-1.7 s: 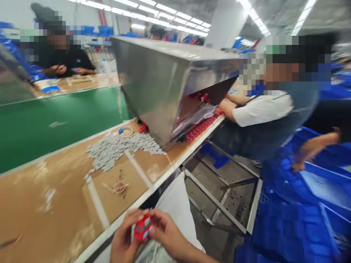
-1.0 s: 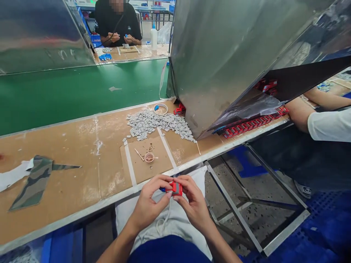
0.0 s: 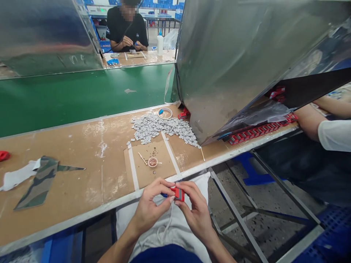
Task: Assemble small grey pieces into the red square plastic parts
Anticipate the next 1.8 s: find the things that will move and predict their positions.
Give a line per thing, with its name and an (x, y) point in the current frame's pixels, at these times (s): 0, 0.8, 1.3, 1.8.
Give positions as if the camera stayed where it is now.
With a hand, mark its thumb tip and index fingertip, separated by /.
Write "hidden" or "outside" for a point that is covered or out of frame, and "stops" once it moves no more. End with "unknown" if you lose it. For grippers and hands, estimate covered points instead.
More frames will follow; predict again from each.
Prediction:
red square plastic part: (178, 194) (176, 190) (176, 192) (170, 193)
left hand: (173, 197)/(175, 198) (175, 195)/(181, 182) (172, 195)/(182, 186) (172, 199)/(175, 184)
right hand: (177, 199)/(175, 187) (181, 191)/(178, 191) (179, 192)/(178, 196) (177, 195)/(176, 200)

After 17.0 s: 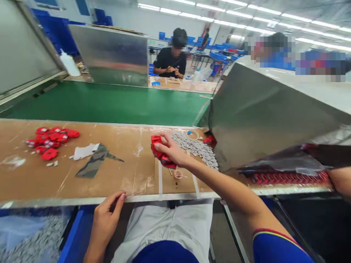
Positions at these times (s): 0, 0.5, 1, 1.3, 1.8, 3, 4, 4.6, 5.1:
bunch of red plastic parts: (162, 151) (138, 151) (148, 151) stops
red square plastic part: hidden hidden (161, 162) (188, 183) (179, 193) (165, 185) (154, 171) stops
left hand: (125, 196)/(127, 195) (109, 201)/(112, 201) (151, 184)/(149, 167) (185, 192)/(183, 175) (179, 198)/(176, 187) (173, 192)/(169, 180) (182, 170)/(183, 173) stops
right hand: (156, 147)/(156, 140) (138, 162)/(133, 152) (165, 160)/(162, 161) (196, 184)/(185, 186) (180, 202)/(176, 188) (185, 169)/(184, 173) (185, 170)/(182, 170) (195, 166)/(192, 165) (187, 171)/(185, 169)

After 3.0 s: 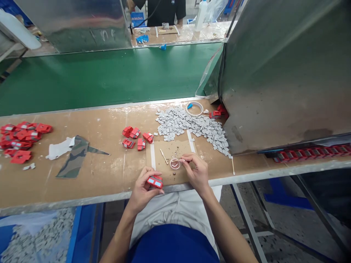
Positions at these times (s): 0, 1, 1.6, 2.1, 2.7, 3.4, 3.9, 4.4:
red square plastic part: (155, 182) (142, 165) stops
left hand: (165, 190)/(161, 174) (177, 161)/(178, 164) stops
right hand: (181, 159)/(181, 163) (181, 162)/(176, 162) (195, 155)/(190, 154) (184, 163)/(181, 160) (179, 164)/(176, 164) (183, 162)/(180, 161) (181, 162)/(177, 164) (190, 155)/(187, 158)

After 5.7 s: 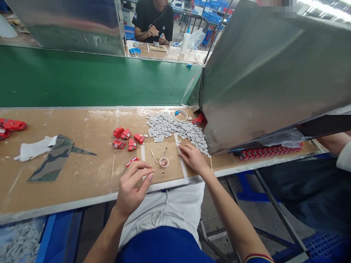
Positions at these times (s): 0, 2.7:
right hand: (180, 152)/(177, 149) (204, 202)/(197, 199)

